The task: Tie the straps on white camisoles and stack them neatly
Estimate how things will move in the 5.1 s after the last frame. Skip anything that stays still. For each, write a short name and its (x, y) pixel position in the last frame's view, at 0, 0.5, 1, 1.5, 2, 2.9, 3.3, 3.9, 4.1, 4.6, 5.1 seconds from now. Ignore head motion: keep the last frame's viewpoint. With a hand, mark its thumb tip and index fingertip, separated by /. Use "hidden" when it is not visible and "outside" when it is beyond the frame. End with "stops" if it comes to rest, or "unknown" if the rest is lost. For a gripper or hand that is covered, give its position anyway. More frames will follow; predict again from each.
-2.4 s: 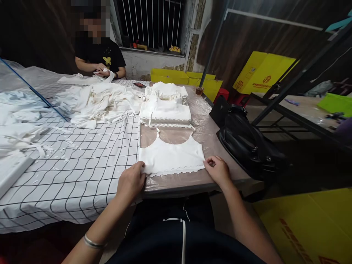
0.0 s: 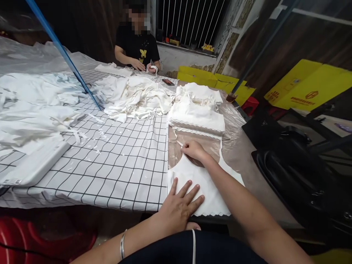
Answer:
white scalloped camisole: (202, 187) (201, 186) (203, 187) (207, 187) (206, 197) (209, 195) (205, 195) (207, 196) (205, 195) stops
left hand: (203, 231)/(204, 197) (202, 228)/(204, 197) (201, 229)/(206, 197) (204, 231)/(204, 198) (191, 167)/(198, 169) (185, 154)/(189, 154) (185, 147)/(195, 149) (199, 175)/(191, 181) (188, 174)/(183, 177) (189, 176)/(185, 176) (190, 177)/(189, 178)
right hand: (181, 150)/(186, 151) (180, 132)/(186, 130) (184, 129)/(187, 132) (205, 94)/(198, 108) (205, 170)/(202, 179) (226, 208)/(218, 221) (223, 199)/(212, 191) (211, 183)/(211, 177) (211, 174)/(210, 174) (195, 154)/(198, 151) (194, 171)/(201, 164)

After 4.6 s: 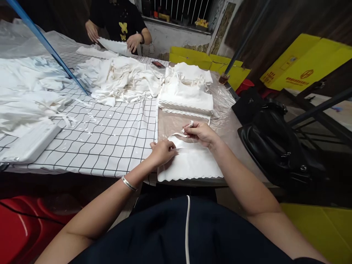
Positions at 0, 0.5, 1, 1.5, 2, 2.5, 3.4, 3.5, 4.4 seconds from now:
white scalloped camisole: (190, 163) (190, 163) (189, 164) (189, 164) (192, 162) (190, 160) (190, 160) (190, 161) (198, 156)
left hand: (177, 152)/(174, 152) (178, 152)/(177, 153) (179, 152)/(177, 156) (179, 153)/(178, 156) (178, 179)/(184, 164) (176, 191)/(185, 171) (161, 122)/(164, 121) (171, 121)/(169, 120) (208, 181)/(213, 158)
right hand: (180, 129)/(183, 127) (179, 144)/(187, 139) (178, 147)/(185, 143) (179, 149)/(182, 146) (178, 124)/(179, 125) (164, 119)/(169, 125) (192, 159)/(191, 153) (192, 159)/(190, 153) (212, 124)/(218, 131)

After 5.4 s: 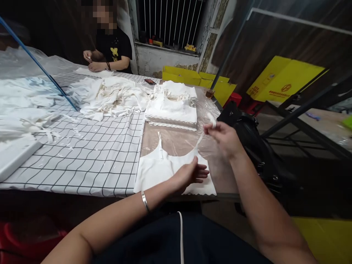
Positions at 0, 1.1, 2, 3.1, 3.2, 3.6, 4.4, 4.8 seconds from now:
left hand: (196, 155)/(208, 170) (188, 152)/(185, 152) (187, 168)/(185, 166) (188, 167)/(186, 171) (188, 167)/(186, 171) (193, 185)/(196, 172) (140, 177)/(132, 177) (147, 175)/(140, 178)
right hand: (207, 131)/(208, 129) (206, 168)/(207, 169) (200, 146)/(199, 148) (187, 165)/(191, 162) (189, 165)/(192, 162) (192, 155)/(193, 154) (209, 174)/(218, 179) (210, 178)/(216, 181)

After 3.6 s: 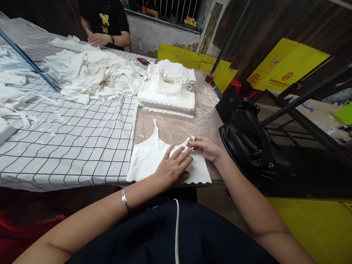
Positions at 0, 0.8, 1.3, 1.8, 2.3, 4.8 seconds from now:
white scalloped camisole: (168, 161) (170, 162) (174, 159) (178, 164) (177, 87) (165, 89)
left hand: (188, 172)/(191, 159) (133, 165)/(125, 165) (141, 163)/(133, 166) (146, 165)/(136, 161) (134, 57)/(135, 48) outside
right hand: (187, 142)/(189, 141) (205, 160)/(213, 165) (205, 165)/(211, 167) (210, 162)/(216, 168) unknown

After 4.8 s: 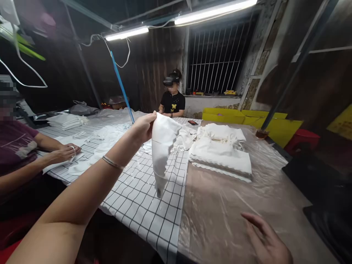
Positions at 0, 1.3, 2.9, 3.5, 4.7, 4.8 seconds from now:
white scalloped camisole: (163, 147) (219, 201) (264, 203) (276, 169) (240, 213) (248, 205)
left hand: (159, 113)/(159, 117) (200, 181)/(201, 175) unknown
right hand: (243, 217)/(238, 213) (245, 186)/(244, 189) (265, 152)/(270, 147) outside (334, 245)/(326, 251) outside/(341, 249)

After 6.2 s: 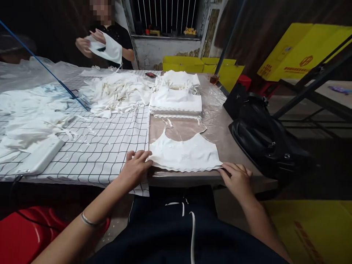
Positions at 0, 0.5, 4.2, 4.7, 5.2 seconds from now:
white scalloped camisole: (184, 155) (184, 157) (194, 145) (183, 162) (182, 163)
left hand: (145, 163)/(150, 166) (153, 170)/(152, 172) unknown
right hand: (220, 166)/(219, 166) (221, 169)/(222, 172) (228, 149)/(231, 155) (167, 147)/(180, 151) (172, 145)/(174, 147)

